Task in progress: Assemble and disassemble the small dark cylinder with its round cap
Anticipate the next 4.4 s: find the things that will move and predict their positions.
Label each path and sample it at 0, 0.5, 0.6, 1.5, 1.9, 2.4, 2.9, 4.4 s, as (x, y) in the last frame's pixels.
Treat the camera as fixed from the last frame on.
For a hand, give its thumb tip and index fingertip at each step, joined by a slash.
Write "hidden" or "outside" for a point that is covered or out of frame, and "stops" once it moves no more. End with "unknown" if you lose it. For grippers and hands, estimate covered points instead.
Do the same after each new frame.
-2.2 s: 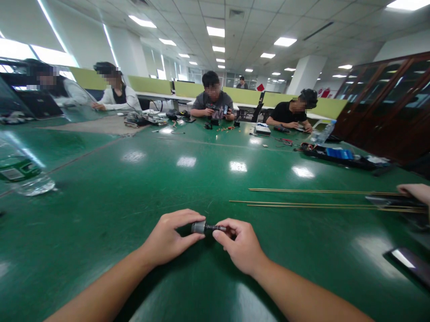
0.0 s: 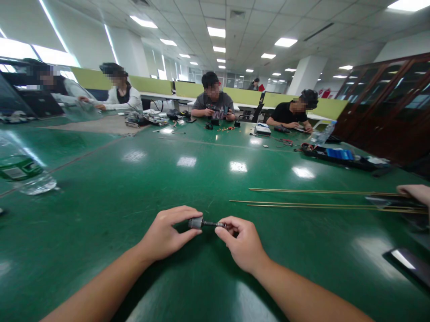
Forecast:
small dark coil spring: (224, 226) (224, 226) (224, 226) (225, 225) (225, 225) (226, 224) (225, 225) (208, 255)
left hand: (198, 230)/(203, 216) (196, 230)/(201, 216) (196, 229)/(201, 216) (194, 228)/(199, 214) (194, 228)/(199, 213) (193, 228)/(198, 214) (194, 223)/(196, 209) (170, 269)/(177, 238)
right hand: (218, 229)/(216, 230) (218, 229)/(216, 230) (218, 229)/(216, 230) (219, 227)/(216, 229) (219, 227)/(216, 229) (219, 227)/(217, 228) (218, 227)/(217, 230) (204, 262)/(196, 262)

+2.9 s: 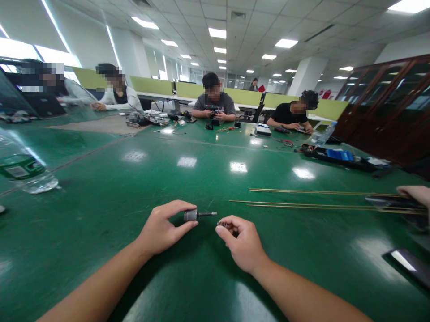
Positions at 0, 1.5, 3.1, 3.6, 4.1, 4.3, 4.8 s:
small dark coil spring: (225, 225) (208, 255) hidden hidden hidden hidden hidden
dark cylinder with metal shaft: hidden hidden hidden hidden hidden (176, 182) (206, 216)
small dark coil spring: hidden hidden hidden hidden hidden (174, 178) (212, 216)
left hand: (195, 223)/(197, 209) (171, 268)/(178, 237) unknown
right hand: (218, 227)/(217, 230) (205, 261)/(196, 261) (198, 279)/(189, 284) (197, 280)/(189, 281) (218, 241)/(207, 251) (225, 228)/(215, 239) (217, 230)/(222, 209)

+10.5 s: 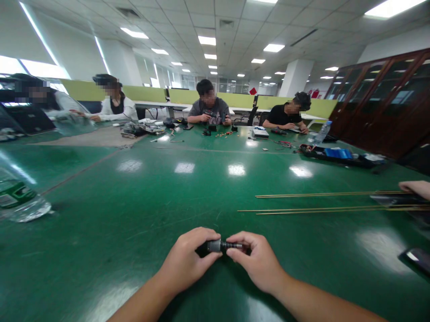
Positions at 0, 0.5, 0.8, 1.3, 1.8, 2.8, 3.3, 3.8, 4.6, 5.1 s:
left hand: (217, 252)/(220, 239) (217, 251)/(220, 239) (215, 250)/(219, 237) (215, 250)/(218, 237) (215, 249)/(219, 236) (213, 248)/(217, 235) (212, 248)/(216, 235) (212, 248)/(214, 234) stops

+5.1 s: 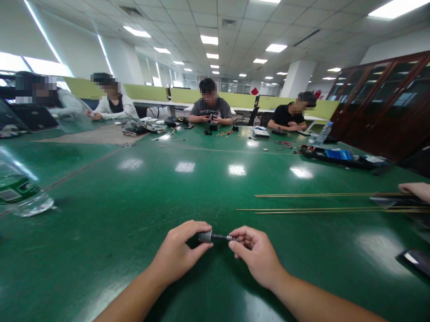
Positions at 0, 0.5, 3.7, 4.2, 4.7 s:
right hand: (230, 242)/(229, 238) (230, 242)/(231, 239) (225, 294)/(215, 283) (225, 298)/(215, 285) (229, 277)/(220, 262)

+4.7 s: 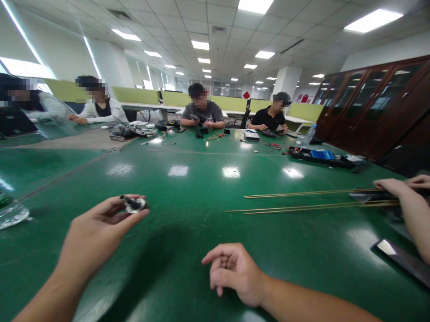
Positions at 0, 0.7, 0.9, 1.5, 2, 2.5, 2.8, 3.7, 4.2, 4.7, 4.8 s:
dark cylinder with metal shaft: (134, 205) (196, 249) (197, 252) stops
small dark coil spring: (128, 200) (208, 247) (209, 250) (212, 253) stops
left hand: (157, 211)/(153, 199) (198, 254)/(205, 241) (200, 258)/(208, 245) stops
right hand: (211, 277)/(204, 263) (213, 259)/(211, 238) (212, 259)/(210, 242) (210, 260)/(208, 253) stops

